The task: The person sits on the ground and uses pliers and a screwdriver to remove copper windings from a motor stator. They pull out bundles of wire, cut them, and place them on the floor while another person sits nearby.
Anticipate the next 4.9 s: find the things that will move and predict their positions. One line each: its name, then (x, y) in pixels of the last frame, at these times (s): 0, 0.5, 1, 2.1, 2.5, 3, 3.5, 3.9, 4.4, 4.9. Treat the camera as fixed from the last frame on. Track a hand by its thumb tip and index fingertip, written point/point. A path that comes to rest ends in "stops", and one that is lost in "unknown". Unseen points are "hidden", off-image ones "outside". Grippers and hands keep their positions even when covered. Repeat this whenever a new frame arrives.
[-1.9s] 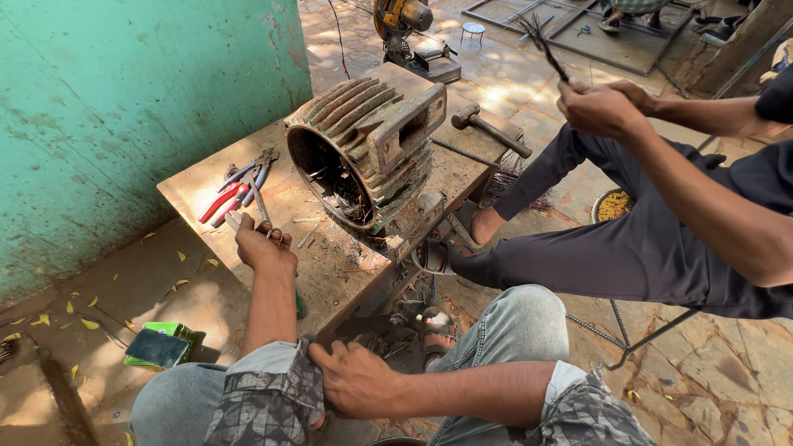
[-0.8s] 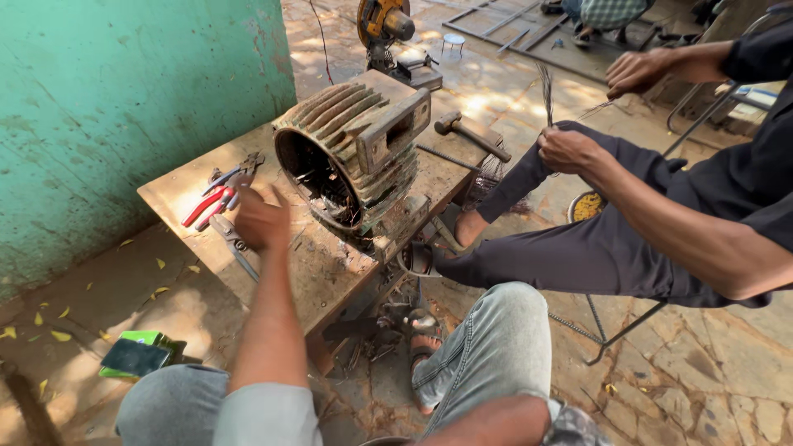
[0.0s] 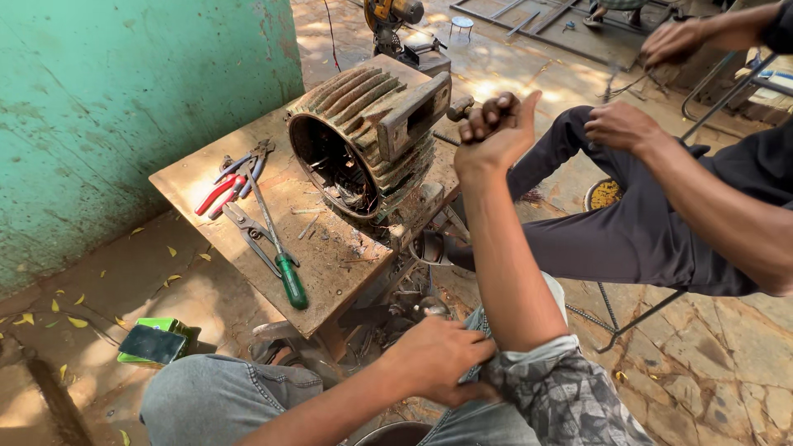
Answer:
finned motor stator housing: (365, 139) (365, 139) (365, 139) (365, 152) (335, 149) (339, 143) (328, 143) (340, 145) stops
left hand: (483, 398)/(478, 359) (458, 412)/(474, 395) (310, 253)/(292, 262) (308, 203)/(289, 193) (292, 169)/(286, 150) (339, 110)/(284, 128) (259, 101)/(278, 107) (247, 112)/(245, 111) (301, 168)/(264, 142) (337, 199)/(259, 172)
right hand: (543, 99)/(503, 112) (560, 96)/(531, 103) (405, 121)/(415, 99) (332, 143)/(374, 109) (270, 116)/(307, 82) (392, 66)/(385, 78) (394, 101)/(400, 104) (410, 176)/(421, 188) (377, 215)/(376, 224) (372, 214)/(393, 220)

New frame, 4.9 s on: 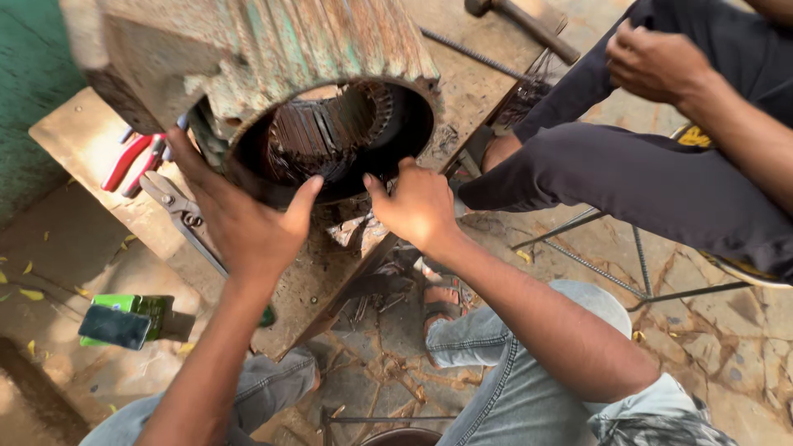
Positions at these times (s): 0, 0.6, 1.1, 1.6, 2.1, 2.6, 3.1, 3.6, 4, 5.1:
long green-handled screwdriver: (265, 315) (265, 315) (265, 315) (265, 315) (265, 315) (265, 315) (265, 315) (147, 265) (324, 301) (391, 264)
small tuft of dark copper wire: (378, 197) (374, 202) (380, 197) (387, 186) (391, 200) (413, 192) (398, 189) stops
left hand: (313, 174)/(169, 146) (315, 182)/(181, 170) (299, 176)/(183, 154) (199, 183)/(175, 133) (167, 149)/(146, 126) (164, 183)/(158, 180) (233, 216)/(219, 225) (234, 222)/(244, 244) (357, 325)/(338, 331) (228, 58)/outside
right hand: (371, 181)/(402, 184) (367, 184)/(369, 194) (373, 186)/(374, 194) (399, 163)/(381, 187) (398, 166)/(392, 198) (414, 165)/(433, 201) (389, 275)/(420, 280) (329, 345)/(332, 293) (350, 348)/(357, 353) (403, 325)/(416, 348)

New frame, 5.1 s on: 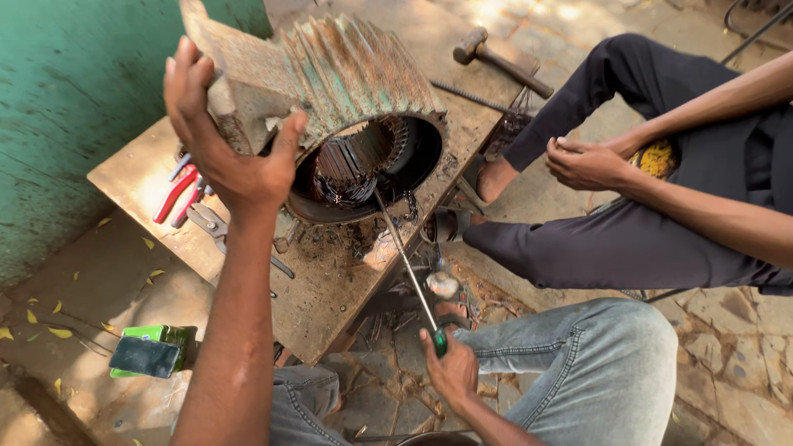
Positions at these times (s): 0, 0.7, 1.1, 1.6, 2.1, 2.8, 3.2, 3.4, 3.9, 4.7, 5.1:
long green-handled screwdriver: (411, 273) (415, 252) (402, 240) (383, 254) (417, 290) (418, 310) (507, 256) (448, 311) (406, 341) (387, 333) (418, 327)
left hand: (305, 109)/(209, 66) (259, 97)/(213, 67) (259, 98)/(218, 66) (251, 98)/(214, 67) (251, 98)/(210, 63) (250, 99)/(209, 64) (258, 104)/(215, 67) (253, 102)/(212, 65) (258, 136)/(191, 76) (281, 142)/(211, 90) (279, 139)/(215, 91)
right hand: (422, 333)/(436, 355) (434, 299)/(439, 300) (427, 282)/(434, 287) (394, 322)/(403, 329) (449, 364)/(441, 343) (458, 372)/(429, 339) (560, 255)/(518, 273) (494, 350)/(456, 338) (444, 399)/(411, 400) (407, 366)/(380, 361) (441, 336)/(400, 343)

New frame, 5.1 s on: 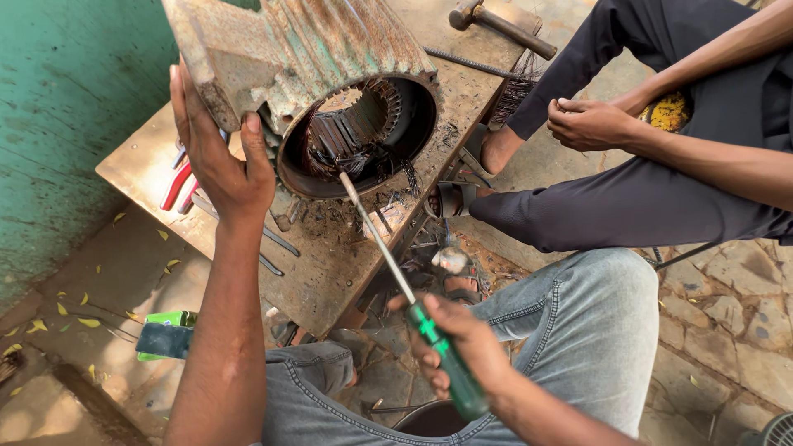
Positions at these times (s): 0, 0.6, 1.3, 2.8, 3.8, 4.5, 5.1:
long green-handled screwdriver: (406, 291) (406, 311) (367, 316) (285, 252) stops
grey metal snips: (270, 245) (270, 245) (228, 225) (347, 237) (245, 271) (216, 288) (242, 281)
left hand: (253, 116)/(185, 72) (215, 143)/(163, 92) (249, 234)/(239, 253) (338, 262)/(351, 271) (223, 292)/(266, 293) (192, 303)/(256, 301) (222, 281)/(272, 292)
right hand: (431, 299)/(392, 309) (422, 346)/(405, 343) (405, 385)/(401, 356) (383, 306)/(383, 291) (346, 163)/(344, 160) (342, 145)/(351, 142) (344, 153)/(360, 132)

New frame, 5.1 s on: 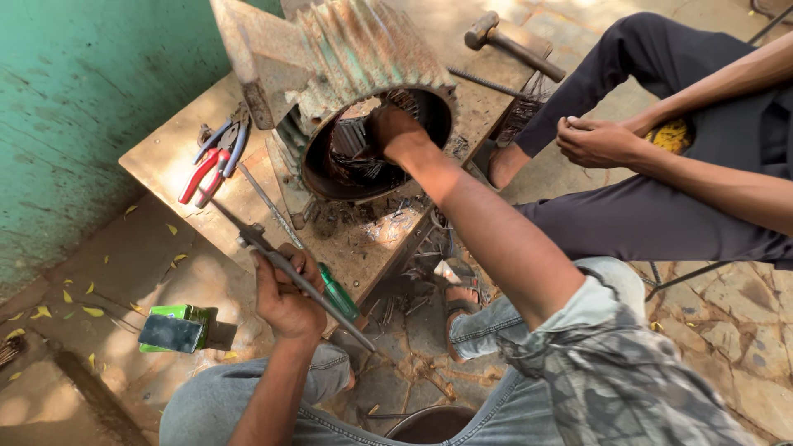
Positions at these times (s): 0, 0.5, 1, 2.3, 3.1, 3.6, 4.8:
grey metal snips: (273, 255) (376, 231) (378, 220) (379, 211) (365, 204) (366, 202) (370, 195)
left hand: (252, 255)/(296, 271) (362, 253)/(369, 273) (401, 234)/(392, 247) (416, 217)/(392, 245) (380, 211)/(397, 213) (391, 209)/(402, 212) (395, 206)/(388, 221)
right hand: (364, 151)/(380, 134) (400, 303)/(405, 302) (406, 296)/(399, 275) (407, 276)/(408, 270) (360, 273)/(370, 237) (378, 267)/(388, 235) (387, 246)/(387, 243)

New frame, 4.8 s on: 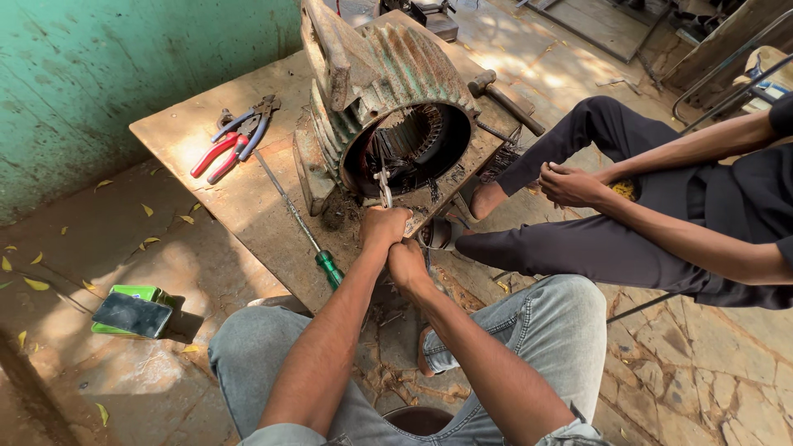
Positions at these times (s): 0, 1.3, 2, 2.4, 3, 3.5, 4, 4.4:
grey metal snips: (385, 198) (388, 198) (357, 243) (362, 237) (362, 242) (373, 244) stops
bundle of dark copper wire: hidden hidden (411, 152) (408, 170) (426, 178) (430, 194) (424, 188) (431, 193)
left hand: (408, 211)/(396, 225) (420, 212)/(400, 230) (379, 250)/(373, 266) (380, 253)/(377, 271) (383, 256)/(381, 272) (391, 260)/(387, 282) (391, 265)/(383, 286) (387, 256)/(378, 278)
right hand: (395, 247)/(392, 245) (395, 248)/(391, 245) (398, 181)/(410, 153) (398, 183)/(406, 179) (426, 213)/(426, 193) (419, 198)/(442, 191) (426, 205)/(439, 198) (427, 208)/(444, 218)

